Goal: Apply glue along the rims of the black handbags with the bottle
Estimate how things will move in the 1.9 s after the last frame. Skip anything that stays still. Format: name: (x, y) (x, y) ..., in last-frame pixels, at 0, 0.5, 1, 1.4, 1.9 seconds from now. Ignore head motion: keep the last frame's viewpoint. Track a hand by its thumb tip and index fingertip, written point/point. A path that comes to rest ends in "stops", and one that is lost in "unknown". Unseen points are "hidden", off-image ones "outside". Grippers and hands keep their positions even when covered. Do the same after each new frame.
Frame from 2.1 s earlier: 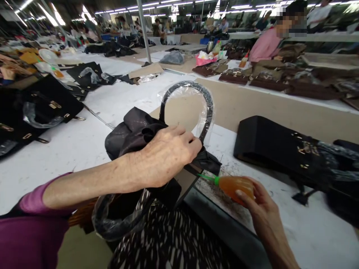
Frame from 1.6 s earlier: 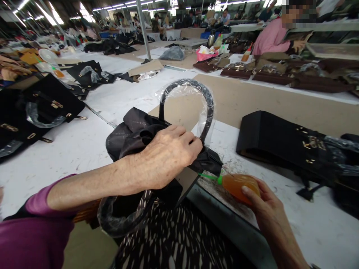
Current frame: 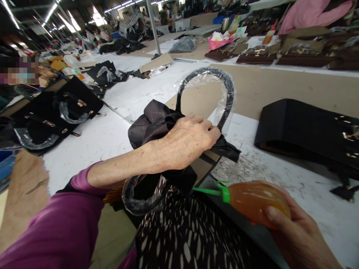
right hand: (262, 202)/(257, 184) (264, 196)/(256, 185) (264, 208)/(256, 191) (262, 203)/(254, 191) (259, 205)/(269, 189)

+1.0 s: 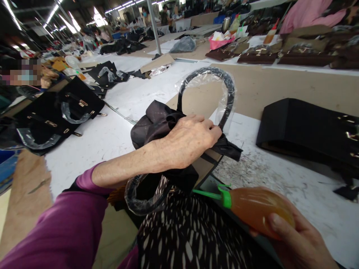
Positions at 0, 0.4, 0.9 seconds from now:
right hand: (267, 208)/(258, 191) (265, 203)/(256, 191) (262, 205)/(271, 189)

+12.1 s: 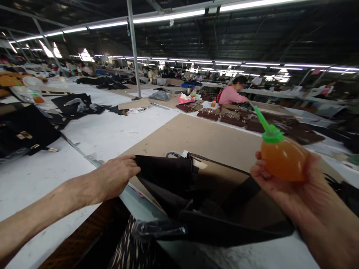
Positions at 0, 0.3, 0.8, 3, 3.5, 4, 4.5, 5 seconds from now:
amber glue bottle with green nozzle: (283, 159) (282, 159) (278, 166) (321, 207) (316, 208) (310, 209) (301, 216) (293, 235)
black handbag with plastic-wrapped handles: (210, 202) (217, 207) (210, 204) (178, 200) (176, 204) (175, 207) (175, 213) (176, 209)
left hand: (127, 177)/(139, 181) (165, 180)/(191, 189) (183, 185)/(173, 173) (202, 159)/(203, 165) (200, 161)/(204, 167) (201, 163)/(204, 169) stops
right hand: (311, 156)/(272, 146) (310, 158)/(277, 147) (309, 157)/(264, 149) (325, 220)/(334, 193) unknown

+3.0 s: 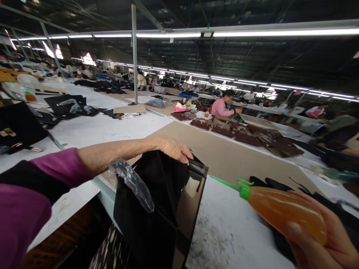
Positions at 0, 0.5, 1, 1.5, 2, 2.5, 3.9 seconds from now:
amber glue bottle with green nozzle: (283, 211) (278, 212) (271, 212) (266, 219) (260, 239) (248, 259) (222, 218)
black handbag with plastic-wrapped handles: (160, 205) (157, 211) (156, 213) (155, 220) (157, 216) (161, 210) (156, 189)
left hand: (185, 164)/(186, 170) (183, 167)/(186, 172) (184, 168)/(186, 174) (185, 169)/(186, 175) (186, 169)/(187, 175) (186, 169)/(189, 174) (178, 169)/(176, 170)

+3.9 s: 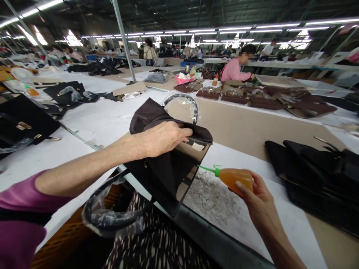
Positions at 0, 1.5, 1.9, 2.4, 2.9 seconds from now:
amber glue bottle with green nozzle: (235, 180) (224, 195) (225, 202) (226, 215) (227, 231)
left hand: (186, 140)/(184, 141) (186, 148)/(187, 146) stops
right hand: (237, 181)/(242, 171) (226, 193)/(228, 184) (227, 200)/(229, 189) (228, 215)/(228, 199) (230, 233)/(227, 210)

